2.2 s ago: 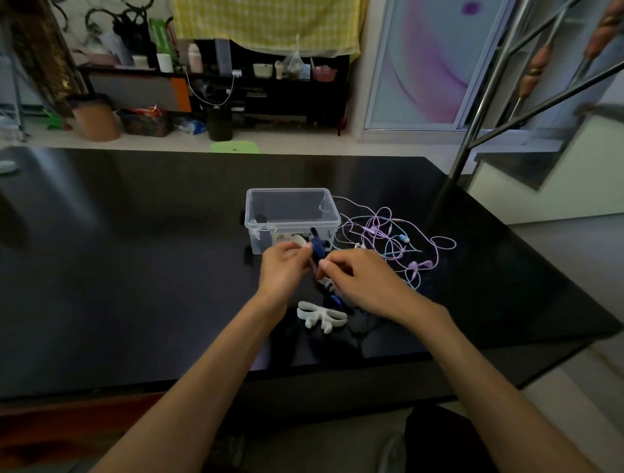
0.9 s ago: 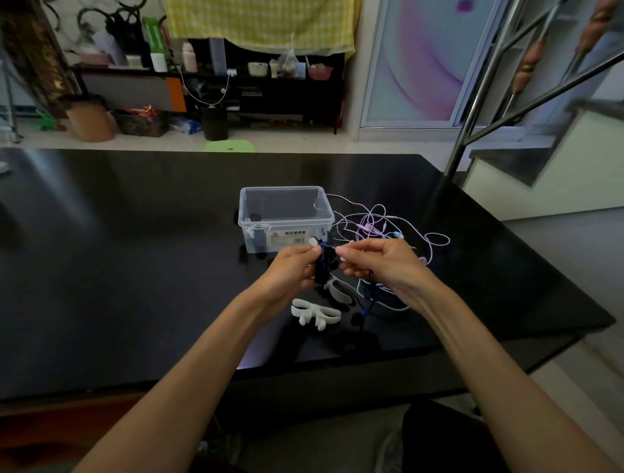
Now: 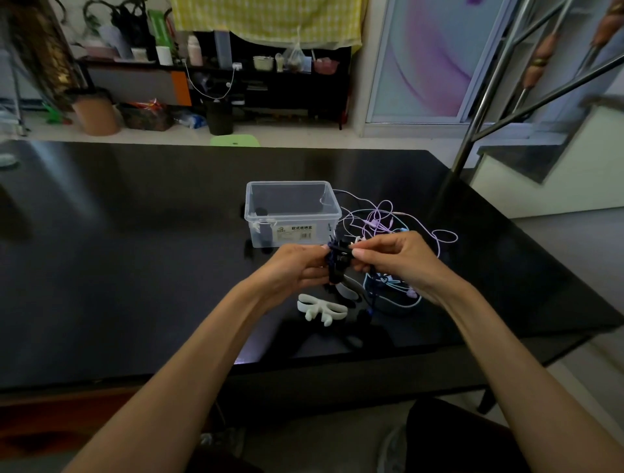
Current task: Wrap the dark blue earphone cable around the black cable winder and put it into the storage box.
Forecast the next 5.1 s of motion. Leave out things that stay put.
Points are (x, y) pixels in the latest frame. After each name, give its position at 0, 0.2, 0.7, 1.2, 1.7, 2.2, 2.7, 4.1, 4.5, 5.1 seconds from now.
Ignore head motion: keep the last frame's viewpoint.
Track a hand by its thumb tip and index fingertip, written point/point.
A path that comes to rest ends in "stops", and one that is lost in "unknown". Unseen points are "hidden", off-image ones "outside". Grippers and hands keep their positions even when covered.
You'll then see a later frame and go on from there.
black cable winder: (337, 260) (341, 263) (340, 266) (348, 266) (349, 253) (339, 237) (340, 249) (332, 218) (304, 201) (290, 200)
dark blue earphone cable: (337, 255) (339, 259) (339, 260) (347, 262) (343, 252) (337, 238) (341, 249) (330, 217) (305, 205) (290, 204)
left hand: (329, 248)/(345, 253) (332, 255)/(345, 258) (339, 256)/(347, 255) (345, 252)/(355, 259) (340, 243)/(352, 247) (327, 234)/(339, 235) (342, 241)/(333, 246) (332, 212)/(339, 214) (296, 194)/(304, 193) (282, 193)/(289, 193)
right hand: (352, 256)/(349, 249) (354, 258)/(350, 251) (349, 264)/(347, 259) (353, 257)/(354, 259) (358, 247)/(355, 254) (360, 240)/(350, 249) (352, 262)/(349, 262) (376, 254)/(382, 197) (354, 218)/(338, 233) (379, 231)/(372, 252)

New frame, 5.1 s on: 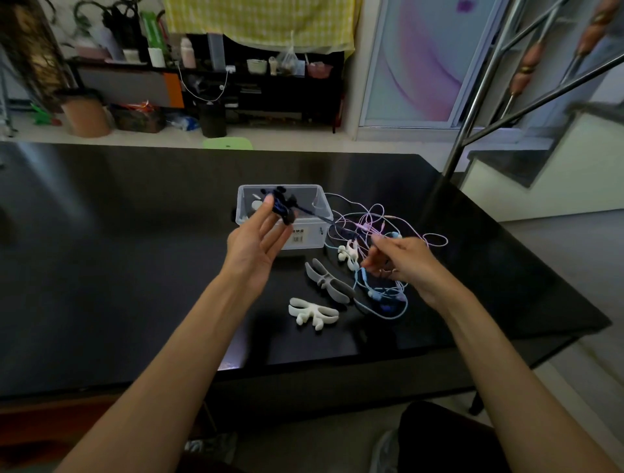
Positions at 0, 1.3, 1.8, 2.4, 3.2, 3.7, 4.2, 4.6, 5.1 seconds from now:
black cable winder: (282, 204) (282, 207) (284, 222) (322, 228) (320, 238) (344, 292) (349, 270) (335, 246) (316, 242)
dark blue earphone cable: (282, 208) (281, 210) (284, 225) (318, 229) (322, 239) (346, 293) (345, 268) (330, 246) (312, 243)
left hand: (273, 198)/(281, 198) (275, 201)/(285, 201) (278, 212)/(283, 214) (317, 216)/(332, 218) (323, 232)/(310, 230) (349, 288)/(343, 287) (345, 259)/(358, 265) (326, 241)/(334, 243) (307, 236)/(317, 238)
right hand: (370, 235)/(363, 256) (369, 257)/(355, 255) (395, 232)/(396, 231) (341, 253)/(339, 204) (333, 255)/(334, 275) (350, 271)/(358, 273) (367, 254)/(359, 256) (350, 242)/(347, 244) (337, 254)/(327, 257)

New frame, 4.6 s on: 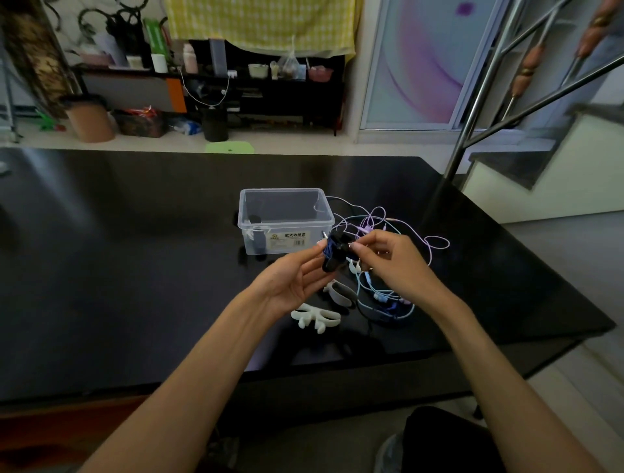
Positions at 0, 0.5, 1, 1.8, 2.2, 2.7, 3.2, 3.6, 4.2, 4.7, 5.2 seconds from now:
black cable winder: (336, 250) (318, 245) (333, 271) (353, 267) (327, 240) (320, 251) (344, 293) (348, 296) (335, 242) (326, 239) (331, 240)
dark blue earphone cable: (331, 250) (314, 246) (334, 267) (350, 265) (323, 240) (320, 252) (346, 293) (347, 295) (331, 240) (324, 239) (331, 238)
left hand: (328, 244)/(336, 247) (309, 239)/(319, 241) (342, 265)/(333, 267) (346, 258)/(364, 262) (319, 237)/(334, 238) (321, 243)/(318, 254) (342, 289)/(338, 277) (347, 285)/(360, 289) (323, 239)/(343, 238) (316, 236)/(331, 236) (325, 238)/(321, 230)
right hand: (352, 245)/(349, 248) (338, 257)/(329, 260) (344, 261)/(338, 275) (369, 254)/(364, 268) (350, 246)/(337, 254) (330, 268)/(323, 275) (354, 282)/(348, 284) (378, 282)/(371, 288) (368, 246)/(372, 261) (338, 246)/(337, 261) (343, 248)/(328, 251)

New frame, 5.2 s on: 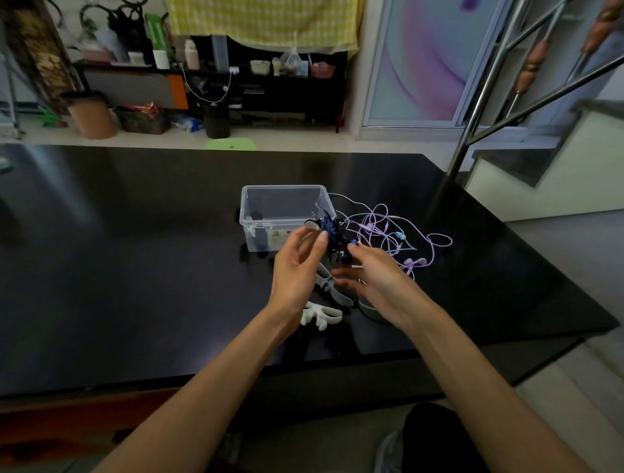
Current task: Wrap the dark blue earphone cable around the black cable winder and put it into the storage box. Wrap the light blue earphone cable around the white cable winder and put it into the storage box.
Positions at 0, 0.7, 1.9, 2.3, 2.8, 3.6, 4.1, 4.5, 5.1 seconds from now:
black cable winder: (333, 237) (286, 191) (290, 211) (292, 211) stops
dark blue earphone cable: (333, 235) (287, 194) (295, 215) (297, 214) stops
light blue earphone cable: (393, 250) (393, 250) (393, 250) (393, 250) (393, 250) (399, 256) (419, 243) (399, 236) (400, 251)
gray cable winder: (331, 286) (331, 286) (331, 286) (331, 286) (331, 286) (307, 266) stops
left hand: (327, 235)/(323, 227) (283, 195)/(272, 184) (283, 209)/(275, 194) (308, 205)/(306, 210) (330, 287)/(330, 269) (319, 233)/(319, 229) (369, 273)/(379, 255) (399, 260)/(391, 269) (399, 254)/(400, 250)
right hand: (345, 244)/(330, 248) (295, 192)/(296, 188) (306, 198)/(304, 206) (339, 211)/(320, 210) (385, 321)/(361, 287) (431, 267)/(427, 263) (414, 229)/(408, 238) (419, 210)/(406, 214) (399, 210)/(384, 216)

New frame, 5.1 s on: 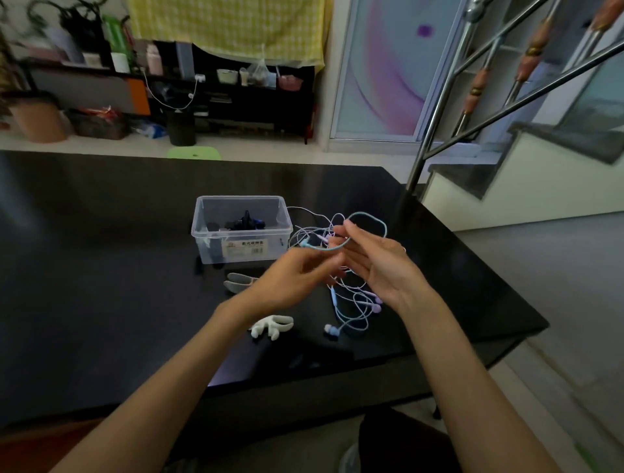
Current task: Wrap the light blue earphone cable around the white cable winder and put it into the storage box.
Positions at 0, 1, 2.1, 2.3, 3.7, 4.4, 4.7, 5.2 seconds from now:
light blue earphone cable: (343, 263) (334, 282) (349, 174) (324, 178) (313, 181) (324, 197) (290, 201) (237, 238)
purple earphone cable: (330, 239) (330, 239) (330, 239) (330, 239) (330, 239) (330, 239) (330, 239) (337, 267)
left hand: (346, 265)/(350, 261) (349, 248)/(337, 257) (354, 103)/(367, 108) (307, 59)/(321, 65) (269, 181)/(285, 189) (343, 233)/(341, 196) (312, 161)/(323, 193) (230, 160)/(238, 189)
right hand: (345, 223)/(332, 228) (318, 310)/(336, 325) (353, 215)/(342, 197) (362, 214)/(364, 231) (406, 143)/(402, 144) (345, 158)/(344, 183) (358, 186)/(350, 191) (335, 283)/(355, 287)

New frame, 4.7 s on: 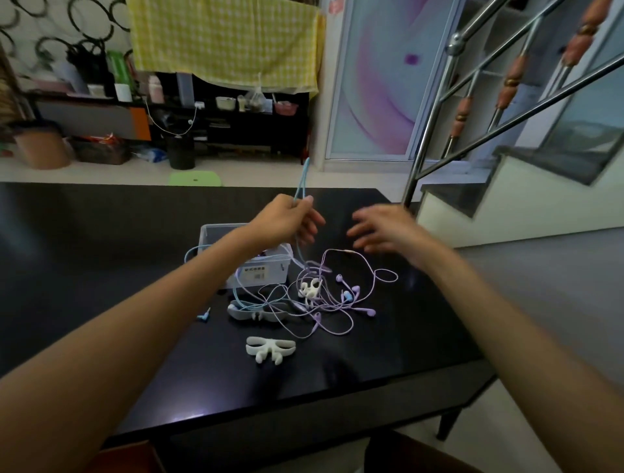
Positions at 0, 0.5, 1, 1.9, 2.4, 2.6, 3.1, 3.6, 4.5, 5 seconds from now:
light blue earphone cable: (295, 239) (246, 271) (246, 292) (298, 245) (271, 303) (271, 303) (217, 306) (227, 311) (331, 313) (346, 315)
purple earphone cable: (333, 291) (340, 293) (367, 290) (390, 266) (384, 275) stops
white cable winder: (270, 348) (270, 348) (270, 348) (270, 348) (270, 348) (270, 348) (270, 348) (270, 348) (272, 330) (262, 247)
left hand: (312, 195)/(323, 224) (237, 195)/(245, 221) (277, 264)/(270, 285) (307, 234)/(310, 250) (269, 334)/(284, 309) (191, 325)/(206, 317) (204, 309)/(193, 300) (239, 316)/(232, 309) (287, 341)/(289, 320) (261, 230)/(264, 245)
right hand: (356, 216)/(348, 219) (337, 306)/(356, 309) (378, 291)/(368, 286) (397, 277)/(388, 255) (309, 335)/(309, 309) (348, 309)/(347, 306) (228, 307)/(219, 297) (246, 308)/(249, 309) (380, 257)/(370, 252) (349, 252)/(349, 253)

